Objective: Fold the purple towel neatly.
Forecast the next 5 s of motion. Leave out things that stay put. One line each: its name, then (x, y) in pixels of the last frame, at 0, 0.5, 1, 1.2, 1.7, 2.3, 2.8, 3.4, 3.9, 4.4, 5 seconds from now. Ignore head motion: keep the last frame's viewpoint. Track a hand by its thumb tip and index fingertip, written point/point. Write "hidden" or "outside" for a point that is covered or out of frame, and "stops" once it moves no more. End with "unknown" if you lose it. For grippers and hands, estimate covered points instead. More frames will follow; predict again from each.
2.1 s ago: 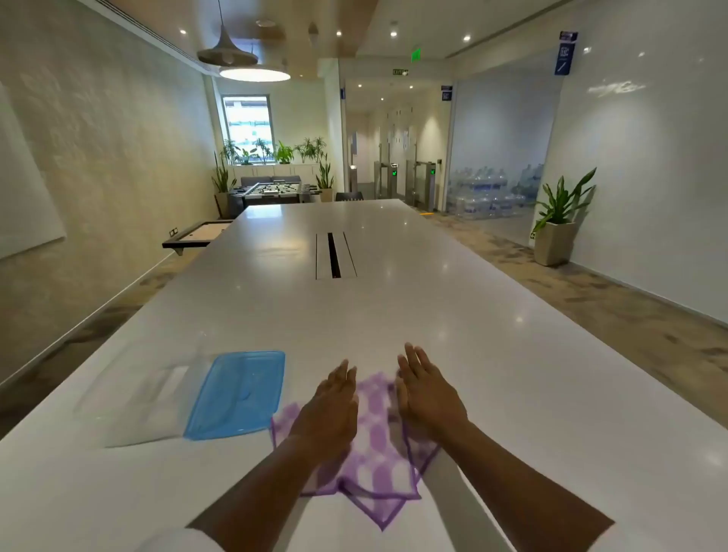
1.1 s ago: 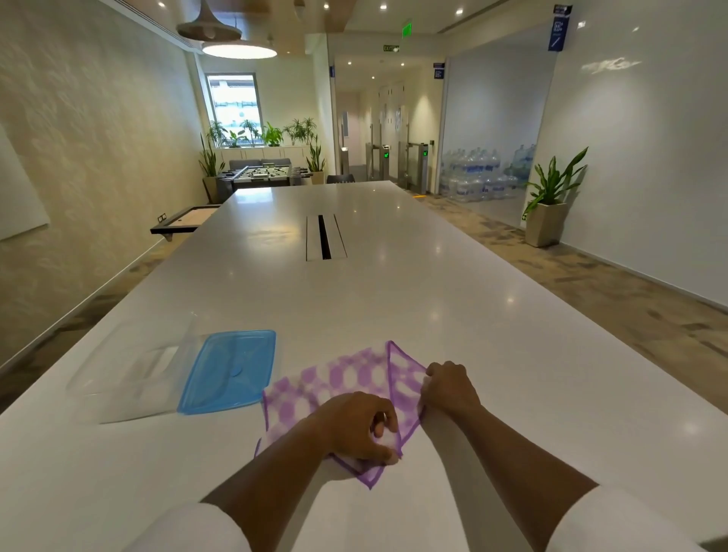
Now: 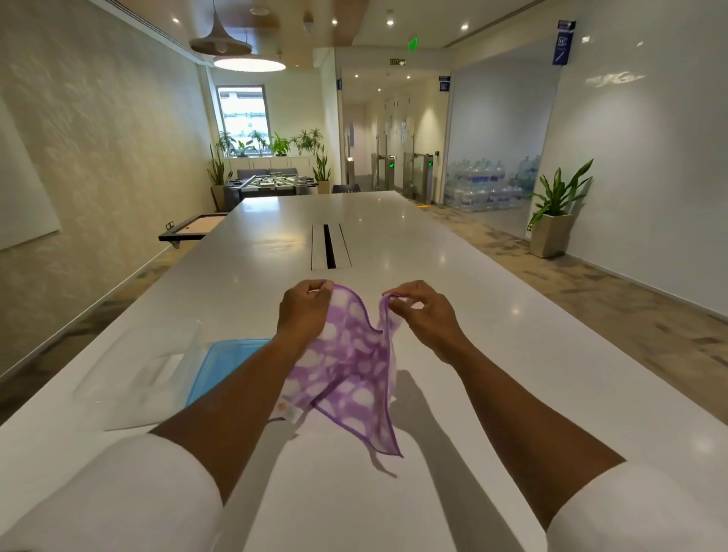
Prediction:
purple and white patterned towel: (347, 364) (345, 356) (340, 363) (336, 356) (319, 322) (337, 329) (350, 347) (341, 299) (349, 390) (349, 378) (344, 359)
left hand: (326, 278)/(327, 282) (347, 268)/(357, 269) (351, 268)/(357, 273) (339, 258)/(345, 262) (292, 237)/(301, 242) (289, 251)/(290, 254) (285, 263)/(291, 275) (290, 277)/(294, 273) (294, 432)/(302, 429) (302, 370)/(305, 380) (299, 331)/(296, 338)
right hand: (390, 299)/(385, 294) (350, 281)/(357, 279) (347, 279)/(364, 267) (345, 291)/(360, 285) (377, 298)/(387, 286) (394, 279)/(407, 282) (405, 272)/(403, 271) (405, 282)/(408, 276) (424, 410)/(408, 407) (411, 372)/(398, 371) (388, 329)/(380, 331)

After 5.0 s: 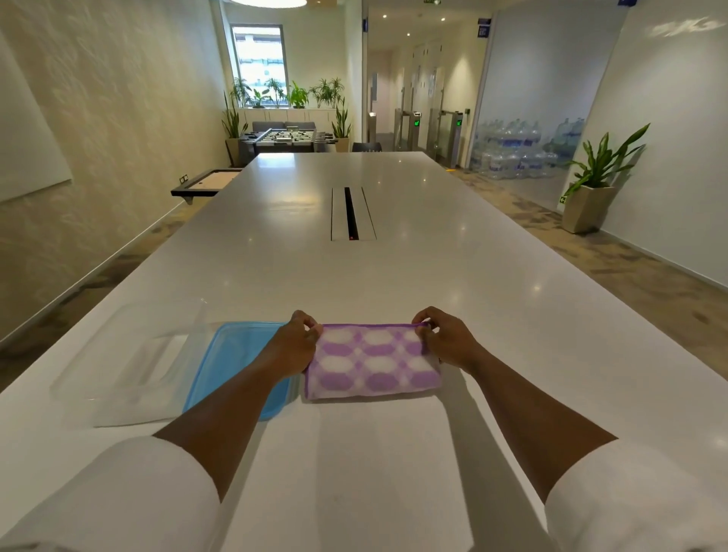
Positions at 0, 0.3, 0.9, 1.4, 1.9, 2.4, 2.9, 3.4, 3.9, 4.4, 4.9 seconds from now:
purple and white patterned towel: (372, 361) (370, 366) (364, 365) (361, 366) (365, 370) (365, 371) (377, 367) (387, 360) (373, 369) (362, 378) (378, 373)
left hand: (320, 323)/(315, 330) (321, 338)/(319, 340) (313, 334)/(307, 336) (318, 332)/(313, 322) (365, 352)/(359, 336) (363, 358)/(356, 335) (365, 357)/(356, 335) (374, 362)/(361, 337) (356, 349)/(377, 344) (341, 337)/(339, 324) (373, 332)/(375, 324)
right hand: (425, 326)/(415, 327) (416, 332)/(405, 330) (399, 322)/(396, 311) (399, 329)/(400, 318) (373, 346)/(374, 332) (371, 350)/(378, 332) (396, 347)/(401, 355) (420, 339)/(427, 337) (359, 337)/(365, 329) (345, 345)/(352, 344) (381, 341)/(364, 342)

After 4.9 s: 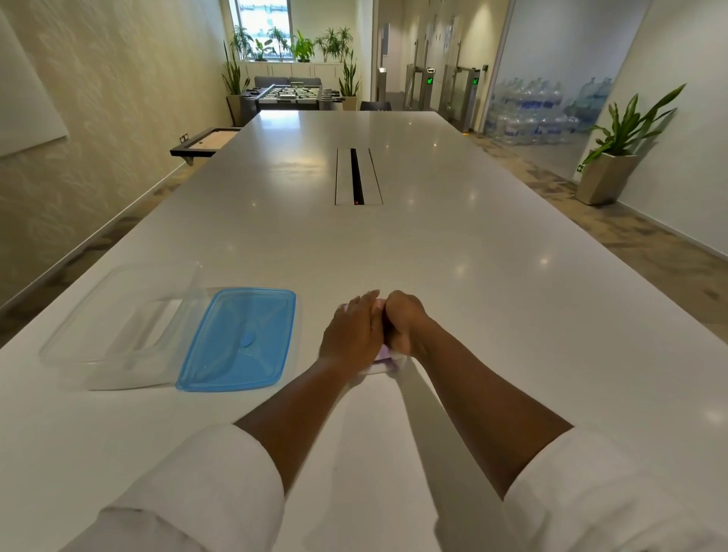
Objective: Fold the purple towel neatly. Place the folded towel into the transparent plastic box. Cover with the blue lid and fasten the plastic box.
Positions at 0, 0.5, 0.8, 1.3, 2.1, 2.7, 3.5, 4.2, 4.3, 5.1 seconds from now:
purple and white patterned towel: (380, 345) (377, 336) (378, 341) (378, 342) (301, 292) (93, 296) (5, 294) (59, 349) (64, 353) (50, 366)
left hand: (376, 302)/(379, 294) (376, 327)/(374, 301) (390, 334)/(376, 301) (402, 359)/(370, 295) (297, 260)/(298, 256) (177, 257)/(177, 240) (90, 262)/(95, 253) (108, 318)/(116, 310) (112, 321)/(123, 305) (221, 272)/(234, 273)
right hand: (385, 312)/(366, 312) (384, 321)/(375, 317) (384, 319)/(379, 320) (371, 318)/(382, 324) (337, 292)/(342, 262) (212, 256)/(220, 228) (138, 262)/(141, 251) (161, 317)/(165, 313) (156, 323)/(161, 313) (266, 281)/(267, 279)

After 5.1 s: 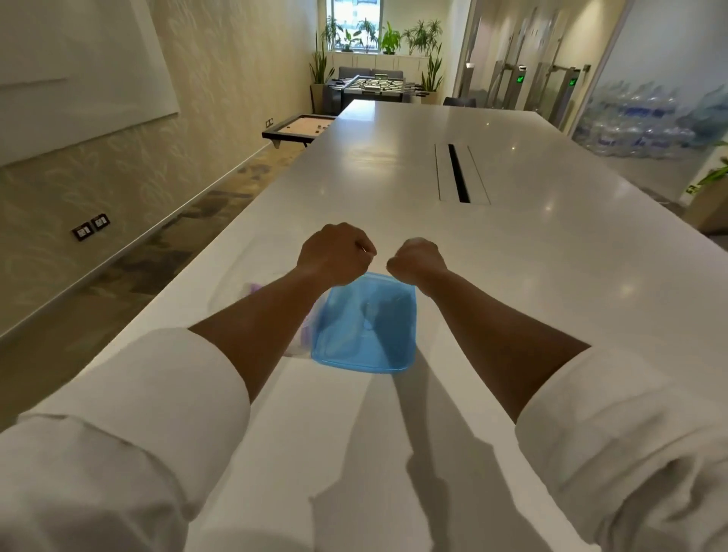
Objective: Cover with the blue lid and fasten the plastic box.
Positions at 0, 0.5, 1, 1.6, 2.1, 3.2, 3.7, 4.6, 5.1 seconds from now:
blue plastic lid: (366, 322) (369, 323) (371, 306) (355, 267) (331, 245) (278, 268) (277, 272) (275, 277) (274, 278)
transparent plastic box: (264, 296) (264, 296) (264, 296) (264, 296) (264, 296) (264, 296) (264, 296) (270, 315) (269, 314)
left hand: (366, 253)/(375, 256) (398, 305)/(379, 295) (423, 273)/(395, 292) (349, 239)/(352, 234) (310, 211)/(306, 219) (235, 248)/(236, 261) (228, 250)/(219, 272) (224, 258)/(223, 276) (223, 264)/(225, 281)
right hand: (399, 268)/(398, 266) (421, 307)/(415, 312) (420, 266)/(402, 269) (383, 244)/(384, 253) (368, 250)/(366, 258) (319, 261)/(326, 267) (321, 263)/(327, 266) (318, 266)/(325, 266) (319, 269)/(327, 271)

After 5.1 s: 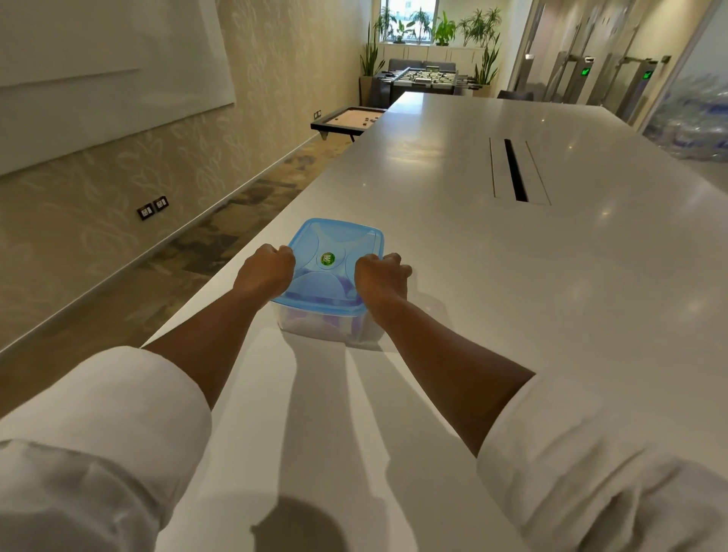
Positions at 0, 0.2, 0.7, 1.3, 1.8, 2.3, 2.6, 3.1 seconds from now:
left hand: (282, 248)/(281, 265) (283, 244)/(281, 261) (309, 215)/(296, 229) (314, 211)/(300, 227) (310, 217)/(306, 234) (314, 223)/(311, 227) (313, 224)/(311, 232) (313, 215)/(298, 233)
right hand: (375, 259)/(381, 263) (374, 255)/(386, 259) (378, 233)/(391, 243) (381, 229)/(389, 238) (383, 230)/(387, 246) stops

